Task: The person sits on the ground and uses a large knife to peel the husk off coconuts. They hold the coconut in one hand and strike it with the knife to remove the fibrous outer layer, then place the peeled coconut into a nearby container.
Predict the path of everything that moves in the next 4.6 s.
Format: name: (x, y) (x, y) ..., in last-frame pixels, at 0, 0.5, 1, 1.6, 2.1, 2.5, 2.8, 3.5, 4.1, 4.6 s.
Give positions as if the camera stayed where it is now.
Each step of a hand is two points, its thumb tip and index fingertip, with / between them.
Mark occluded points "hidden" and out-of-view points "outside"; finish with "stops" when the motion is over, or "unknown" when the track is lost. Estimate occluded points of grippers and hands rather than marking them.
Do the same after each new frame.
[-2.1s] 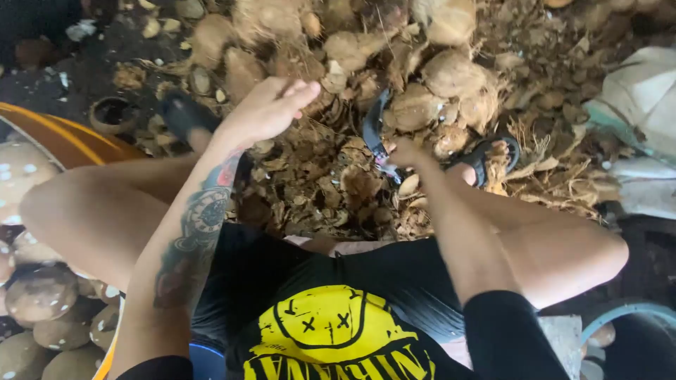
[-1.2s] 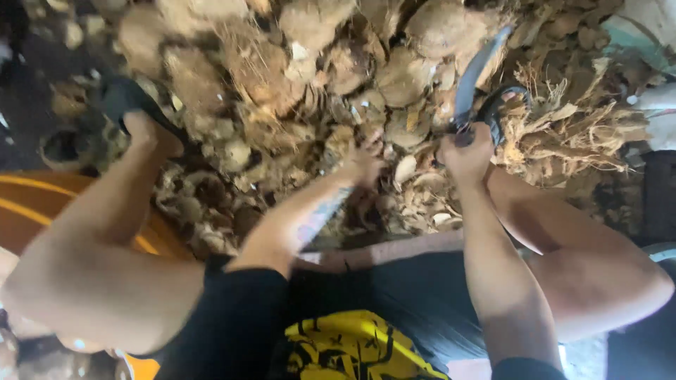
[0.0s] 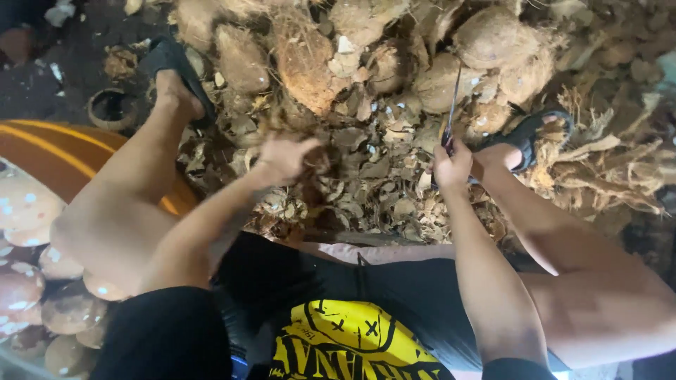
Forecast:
large curved knife: (452, 114) (414, 121) (429, 111) (399, 138) (341, 180) (478, 288) (345, 183) (367, 144) hidden hidden
brown coconut: (303, 65) (303, 65) (303, 65) (287, 136) (305, 150) (308, 158) (309, 166) (302, 154) (316, 185) (303, 183)
left hand: (299, 166)/(319, 145) (286, 141)/(269, 106) (312, 130)/(284, 114) (230, 104)/(276, 100) (288, 123)/(288, 121) (299, 132)/(294, 131) (303, 139)/(301, 138) (284, 129)/(295, 125) (328, 181)/(331, 141) (283, 166)/(320, 170)
right hand: (435, 148)/(433, 153) (397, 156)/(403, 158) (406, 151)/(409, 153) (375, 178)/(377, 181) (346, 212)/(347, 207) (353, 233)/(356, 236) (347, 214)/(353, 229) (355, 184)/(364, 186) (319, 136)/(323, 173) (374, 81)/(350, 141)

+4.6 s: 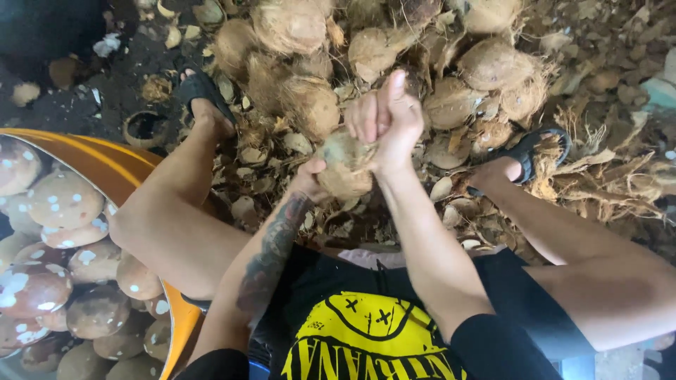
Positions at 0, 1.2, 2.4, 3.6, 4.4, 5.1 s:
large curved knife: hidden (381, 144) (381, 144) (379, 154) (343, 197) (416, 323)
brown coconut: (344, 166) (348, 182) (341, 192) (315, 153) (323, 154) (328, 161)
left hand: (323, 155)/(356, 158) (335, 161)/(342, 156) (330, 165)/(352, 174) (289, 129)/(313, 127) (301, 136)/(321, 137) (313, 139)/(327, 140)
right hand: (410, 74)/(387, 126) (634, 13)/(657, 9) (567, 86)/(567, 99) (383, 197)/(393, 180) (372, 236)/(376, 247) (372, 241)/(375, 248)

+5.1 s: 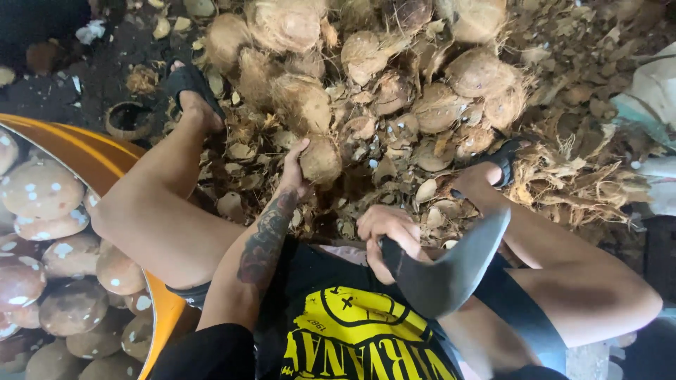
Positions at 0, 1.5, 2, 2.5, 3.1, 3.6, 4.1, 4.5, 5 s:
large curved knife: (438, 277) (402, 165) (378, 172) (386, 188) (363, 188) (358, 186) (436, 230) (474, 189) (457, 185)
left hand: (306, 136)/(319, 139) (281, 125)/(307, 126) (292, 139)/(315, 137) (283, 137)/(309, 129) (298, 135)/(317, 141) (302, 135)/(313, 140) (289, 130)/(313, 136) (289, 130)/(308, 134) (297, 135)/(312, 138)
right hand: (365, 236)/(367, 243) (373, 224)/(373, 224) (360, 227)/(364, 237) (367, 227)/(370, 239) (362, 232)/(368, 242) (355, 225)/(362, 232) (353, 230)/(362, 236) (371, 220)/(374, 230) (379, 226)/(378, 233)

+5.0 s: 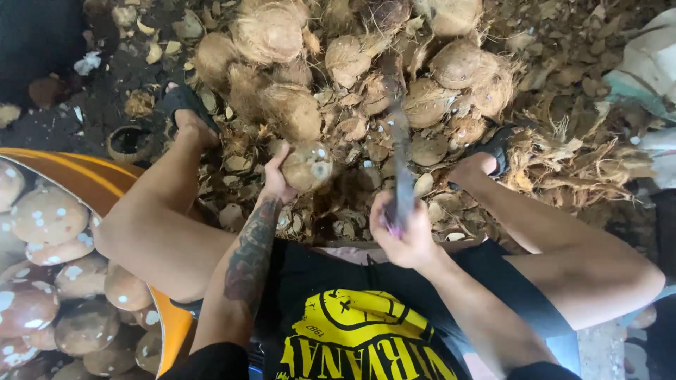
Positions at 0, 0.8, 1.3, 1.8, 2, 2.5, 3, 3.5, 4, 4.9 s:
large curved knife: (401, 169) (365, 208) (350, 191) (342, 198) (421, 222) (359, 199) (371, 166) (432, 257) (462, 281) (385, 174)
brown coconut: (307, 167) (305, 168) (309, 168) (297, 149) (307, 160) (312, 162) (308, 165) (317, 163) (314, 167) (313, 170)
left hand: (289, 143)/(305, 144) (288, 145)/(301, 145) (300, 143)/(310, 147) (263, 133)/(286, 124) (295, 140)/(305, 139) (297, 139)/(314, 143) (280, 144)/(305, 139) (303, 147)/(318, 154) (302, 148)/(316, 152) (293, 144)/(310, 148)
right hand: (373, 224)/(373, 230) (366, 239)/(366, 242) (360, 237)/(363, 250) (343, 264)/(354, 281) (352, 269)/(359, 275) (353, 253)/(361, 258) (373, 217)/(375, 208) (334, 213)/(338, 221) (365, 233)/(366, 230) (372, 204)/(380, 220)

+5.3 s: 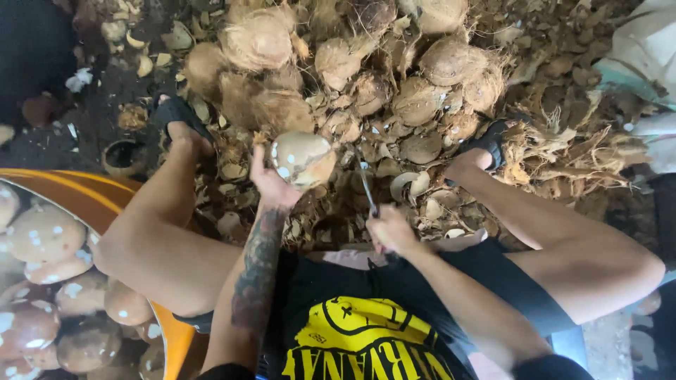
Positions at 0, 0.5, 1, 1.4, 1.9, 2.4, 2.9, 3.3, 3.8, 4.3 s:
large curved knife: (367, 188) (352, 194) (341, 192) (454, 208) (428, 178) (337, 187) (435, 209) (353, 201) (350, 196) (341, 189)
brown coconut: (302, 159) (310, 171) (302, 167) (300, 165) (306, 170) (304, 156) (310, 171) (306, 174) (311, 174) (310, 167)
left hand: (258, 135)/(294, 127) (293, 142)/(311, 148) (285, 148)/(300, 149) (281, 143)/(299, 146) (292, 146)/(307, 153) (280, 139)/(298, 140) (284, 154)/(307, 148) (287, 151)/(306, 146) (297, 147)/(314, 148) (299, 154)/(300, 147)
right hand: (371, 229)/(371, 239) (363, 234)/(370, 248) (353, 228)/(358, 225) (375, 222)/(375, 229) (364, 212)/(366, 221) (346, 237)/(345, 235) (366, 284)/(381, 283) (360, 246)/(370, 258) (363, 239)/(372, 249) (358, 233)/(363, 244)

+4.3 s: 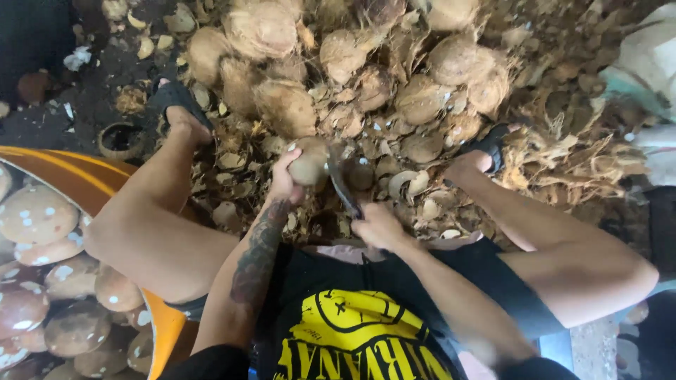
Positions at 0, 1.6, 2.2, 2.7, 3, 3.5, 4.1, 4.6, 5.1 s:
large curved knife: (341, 185) (353, 190) (376, 207) (344, 195) (378, 183) (358, 189) (337, 191) (343, 186) (326, 202)
brown coconut: (311, 161) (305, 168) (309, 173) (305, 164) (299, 167) (293, 160) (310, 166) (310, 164) (315, 161)
left hand: (300, 148)/(301, 142) (299, 146)/(303, 147) (302, 145)/(309, 146) (292, 140)/(305, 144) (274, 141)/(293, 143) (272, 142)/(297, 134) (303, 146)/(308, 146) (305, 146)/(306, 141) (308, 136)/(305, 141)
right hand: (357, 229)/(363, 240) (373, 231)/(371, 230) (380, 231)/(386, 239) (354, 233)/(359, 235) (361, 226)/(364, 234) (353, 226)/(354, 226) (354, 235)/(350, 225) (359, 229)/(358, 207) (363, 225)/(355, 208)

